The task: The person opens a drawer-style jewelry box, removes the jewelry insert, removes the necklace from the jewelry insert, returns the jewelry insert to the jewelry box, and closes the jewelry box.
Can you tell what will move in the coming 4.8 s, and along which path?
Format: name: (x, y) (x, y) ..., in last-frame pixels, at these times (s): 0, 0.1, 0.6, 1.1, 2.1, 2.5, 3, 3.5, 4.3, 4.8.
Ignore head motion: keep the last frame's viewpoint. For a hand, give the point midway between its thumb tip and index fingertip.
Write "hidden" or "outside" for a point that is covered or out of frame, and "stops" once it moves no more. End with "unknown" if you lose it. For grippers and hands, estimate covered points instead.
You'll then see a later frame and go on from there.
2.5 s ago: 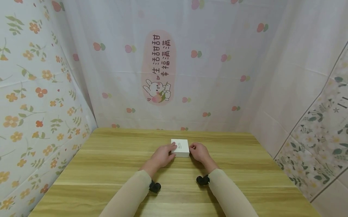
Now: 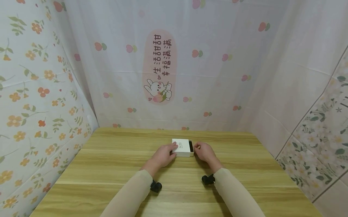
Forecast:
right hand: (197, 149) (197, 150) (198, 149) (199, 149) (202, 149) (204, 149) (205, 149) stops

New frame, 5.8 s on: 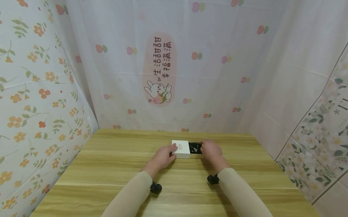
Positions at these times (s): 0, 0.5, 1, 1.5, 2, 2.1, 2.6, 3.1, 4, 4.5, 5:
black square jewelry insert: (196, 148) (196, 148) (196, 148) (195, 148) (195, 147) (195, 147) (195, 147) (196, 146) (196, 145) (198, 143) (199, 137)
silver pendant necklace: (196, 149) (196, 149) (196, 149) (195, 149) (195, 148) (195, 148) (195, 147) (195, 147) (195, 147) (196, 144) (196, 138)
right hand: (203, 147) (204, 149) (204, 149) (203, 148) (204, 146) (203, 146) (202, 144) (202, 143) (204, 145) (206, 141) (207, 136)

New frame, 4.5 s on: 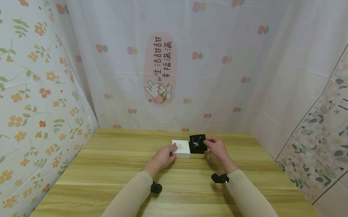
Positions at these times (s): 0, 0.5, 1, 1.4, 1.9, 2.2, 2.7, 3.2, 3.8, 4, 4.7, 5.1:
black square jewelry insert: (198, 143) (199, 137) (197, 133) (195, 130) (189, 128) (186, 128) (185, 128) stops
silver pendant necklace: (196, 144) (196, 138) (195, 134) (192, 130) (187, 130) (185, 130) (184, 130) stops
left hand: (179, 152) (179, 152) (179, 152) (179, 152) (179, 152) (179, 152) (178, 152) (177, 146) (174, 132) (173, 130) (184, 131) (185, 134)
right hand: (206, 141) (208, 136) (206, 132) (204, 129) (199, 128) (197, 128) (196, 128) (195, 128) (193, 128) stops

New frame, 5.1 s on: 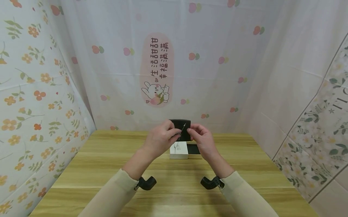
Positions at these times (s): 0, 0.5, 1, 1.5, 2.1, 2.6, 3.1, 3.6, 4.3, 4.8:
black square jewelry insert: (181, 130) (181, 131) (181, 132) (180, 132) (180, 134) (180, 135) (180, 136) stops
silver pendant necklace: (180, 133) (181, 132) (181, 130) (178, 122) (175, 115) (168, 109) (160, 104) (151, 99) (149, 99) (149, 102)
left hand: (182, 134) (182, 134) (183, 130) (180, 121) (177, 113) (169, 106) (161, 101) (152, 95) (149, 94) (149, 99)
right hand: (189, 129) (189, 130) (189, 130) (189, 131) (190, 132) (190, 134) (190, 135) stops

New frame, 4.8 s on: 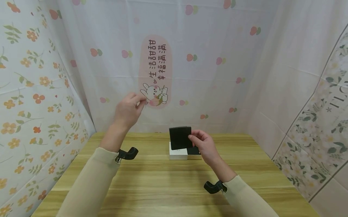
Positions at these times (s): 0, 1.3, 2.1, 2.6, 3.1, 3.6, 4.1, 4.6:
silver pendant necklace: (147, 104) (141, 124) (132, 138) (133, 148) (133, 155) (134, 158) stops
left hand: (147, 101) (141, 121) (132, 134) (134, 143) (134, 150) (133, 156) (133, 159) (134, 156)

